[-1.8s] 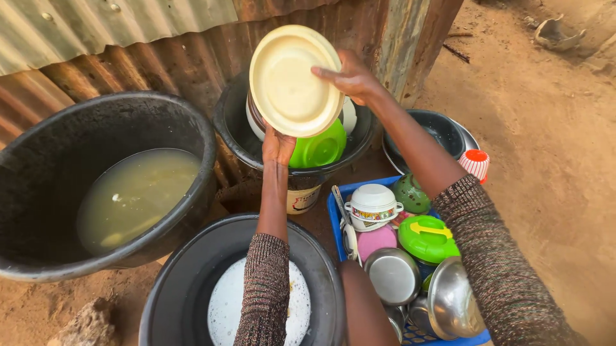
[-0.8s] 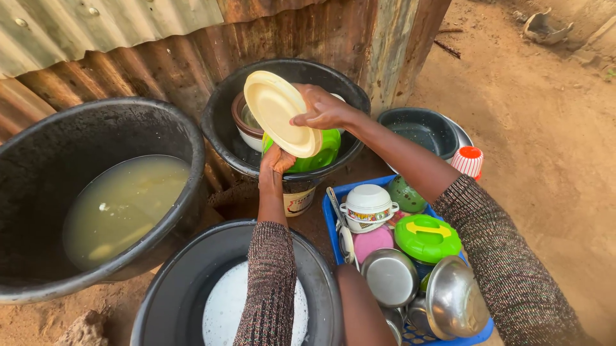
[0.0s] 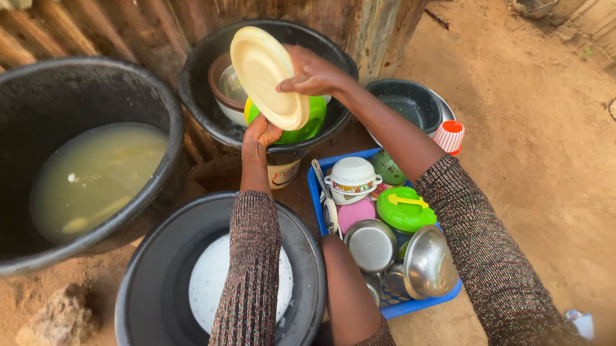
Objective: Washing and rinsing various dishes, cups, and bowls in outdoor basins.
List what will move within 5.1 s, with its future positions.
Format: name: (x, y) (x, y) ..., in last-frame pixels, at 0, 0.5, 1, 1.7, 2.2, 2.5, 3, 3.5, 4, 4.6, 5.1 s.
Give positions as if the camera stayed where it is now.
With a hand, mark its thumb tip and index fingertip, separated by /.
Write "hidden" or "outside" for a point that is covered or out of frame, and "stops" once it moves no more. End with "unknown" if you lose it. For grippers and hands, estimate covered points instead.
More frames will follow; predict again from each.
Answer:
cream round lid: (269, 78) (269, 79) (269, 79) (347, 143) (391, 211) (390, 209) (398, 226) stops
green container with yellow rim: (303, 123) (303, 123) (303, 123) (313, 106) (322, 110) (328, 107) (353, 85) (356, 68) (329, 104) (299, 51) (281, 58)
red and white striped cup: (449, 137) (449, 137) (449, 137) (449, 137) (449, 137) (449, 137) (459, 137) (455, 148) (407, 103) (358, 85) (312, 140)
left hand: (271, 102)/(279, 95) (269, 101)/(279, 96) (271, 102)/(281, 98) (259, 102)/(278, 96) (264, 109)/(283, 104) (268, 111)/(283, 109) (277, 111)/(287, 116) (285, 110)/(294, 116) (289, 117)/(272, 110) (229, 61)/(245, 56) (236, 55)/(236, 58)
right hand: (278, 91)/(261, 58) (279, 92)/(260, 54) (282, 93)/(260, 58) (383, 159)/(365, 139) (395, 226)/(391, 217) (388, 214)/(387, 197) (424, 164)/(435, 148) (434, 159)/(439, 151) (419, 105)/(427, 100) (362, 65)/(357, 64) (301, 144)/(308, 146)

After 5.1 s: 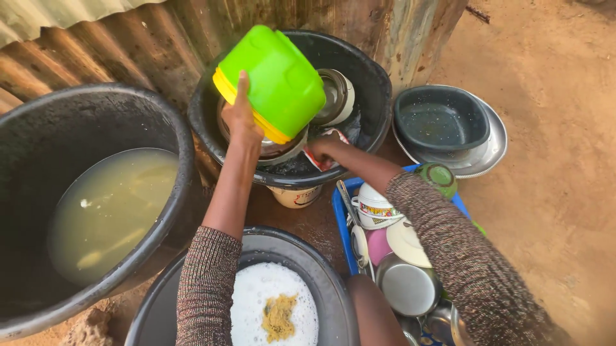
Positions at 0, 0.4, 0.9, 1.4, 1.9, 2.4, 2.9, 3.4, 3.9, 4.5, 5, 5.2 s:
green container with yellow rim: (270, 84) (242, 84) (264, 111) (275, 114) (272, 110) (256, 94) (277, 99) (254, 97) (257, 91) (287, 121) (341, 161) (336, 164)
red and white striped cup: (325, 150) (337, 128) (331, 54) (317, 56) (303, 51) (334, 115) (343, 131) (340, 146) (341, 135) (434, 127) (426, 196) (418, 197)
left hand: (242, 73)/(243, 75) (235, 67)/(230, 68) (278, 91)/(275, 89) (296, 122)/(295, 106) (296, 147)/(285, 131) (233, 77)/(232, 79) (224, 94)/(238, 91) (205, 101)/(217, 96) (196, 107)/(218, 85) (249, 145)/(264, 128) (308, 183)/(320, 169) (308, 186)/(318, 171)
right hand: (315, 154)/(321, 156) (337, 110)/(346, 113) (327, 41)/(338, 30) (308, 46)/(323, 32) (292, 52)/(307, 20) (328, 123)/(340, 110) (322, 186)/(323, 181) (330, 126)/(333, 130) (314, 117)/(312, 107) (394, 159)/(396, 154) (403, 230)/(407, 226) (390, 234)/(394, 231)

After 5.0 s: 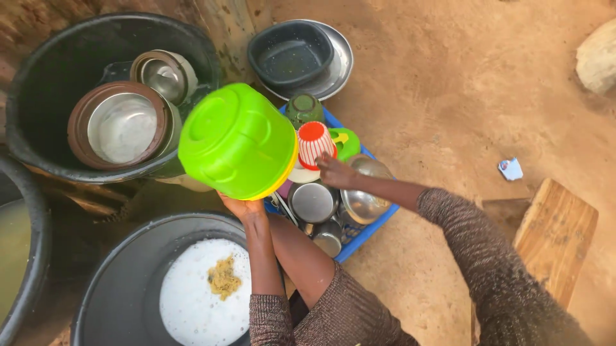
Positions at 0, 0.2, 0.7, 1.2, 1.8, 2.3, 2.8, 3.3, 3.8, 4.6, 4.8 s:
green container with yellow rim: (238, 141) (234, 146) (241, 150) (262, 156) (263, 159) (326, 173) (335, 214) (342, 211) (349, 196) stops
red and white striped cup: (315, 145) (307, 150) (288, 186) hidden hidden (314, 172) (314, 172) (314, 172) (309, 155) (301, 168) (301, 168)
dark blue-grey plastic bowl: (291, 54) (291, 54) (291, 54) (291, 54) (291, 54) (291, 54) (291, 54) (291, 54) (291, 54) (316, 37) (314, 33)
large steel bowl: (366, 192) (366, 192) (366, 192) (366, 192) (366, 192) (366, 192) (366, 192) (397, 199) (406, 190) stops
left hand: (215, 176)/(221, 157) (217, 179)/(221, 161) (218, 181)/(223, 163) (231, 182)/(238, 163) (230, 186)/(239, 167) (271, 167)/(286, 164) (299, 188)/(302, 200) (320, 181)/(311, 187) (306, 154)/(293, 148) (284, 90)/(272, 70) (285, 92)/(272, 75)
right hand: (328, 176)/(329, 172) (319, 186)/(321, 181) (296, 188)/(283, 178) (295, 182)/(289, 172) (302, 180)/(296, 174) (368, 188)/(357, 164) (353, 238)/(375, 203) (361, 235)/(372, 206) (361, 148)/(358, 147) (311, 95)/(309, 83) (314, 80)/(314, 77)

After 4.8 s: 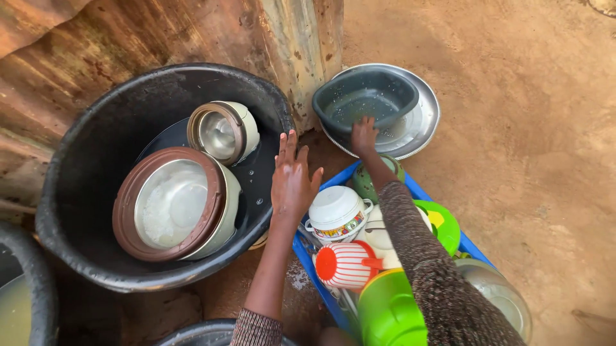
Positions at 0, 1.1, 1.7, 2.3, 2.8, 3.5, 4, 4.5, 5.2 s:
dark blue-grey plastic bowl: (366, 100) hidden hidden outside outside outside outside outside outside
left hand: (319, 172)/(304, 148) outside outside outside outside outside outside outside outside
right hand: (356, 131)/(356, 127) outside outside outside outside outside outside outside outside

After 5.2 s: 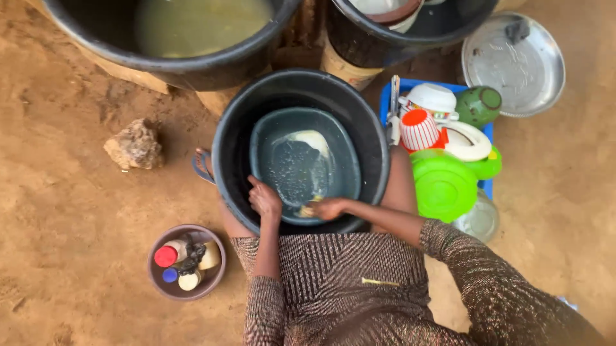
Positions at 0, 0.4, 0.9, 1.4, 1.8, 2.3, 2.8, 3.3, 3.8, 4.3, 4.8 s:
dark blue-grey plastic bowl: (305, 165) (303, 164) (310, 163) (312, 165) (310, 161) (307, 162) (312, 161) (308, 156) (286, 144) (301, 148) (308, 155)
yellow sponge: (310, 207) (346, 185) (335, 196) (262, 153) (261, 161) (305, 115) (276, 169) (327, 194) (329, 146) (326, 185) (302, 118)
left hand: (262, 186)/(257, 182) (262, 184)/(256, 180) (266, 174)/(257, 176) (256, 173)/(259, 168) (257, 168)/(263, 161) (266, 170)/(261, 174) (268, 171)/(260, 176) (276, 170)/(262, 158) (275, 173)/(259, 157) (273, 168)/(260, 153) (270, 161)/(260, 161)
right hand: (317, 213)/(309, 202) (347, 191)/(337, 184) (332, 199)/(323, 192) (255, 160)/(256, 144) (265, 176)/(251, 163) (308, 131)/(292, 117) (282, 189)/(272, 178) (329, 197)/(321, 187) (324, 170)/(326, 155) (332, 193)/(320, 191) (304, 140)/(300, 128)

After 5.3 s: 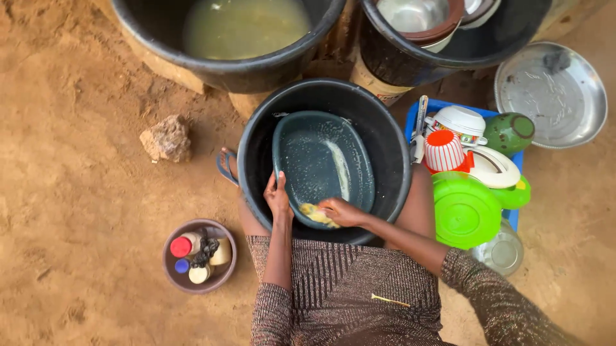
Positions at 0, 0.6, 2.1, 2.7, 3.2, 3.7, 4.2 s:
dark blue-grey plastic bowl: (322, 169) (326, 170) (332, 170) (334, 172) (335, 165) (349, 191) (340, 175)
yellow sponge: (317, 213) (284, 120) (342, 209) (355, 145) (306, 182) (346, 174) (320, 170)
left hand: (281, 175)/(278, 168) (293, 177)/(281, 162) (299, 182)/(288, 166) (295, 183)/(289, 171) (292, 170)/(288, 164) (315, 165)/(304, 159) (321, 165)/(318, 159)
right hand: (320, 216)/(323, 217) (282, 122)/(283, 116) (339, 215)/(342, 213) (345, 157)/(339, 142) (294, 176)/(289, 168) (353, 204)/(334, 177) (325, 169)/(329, 163)

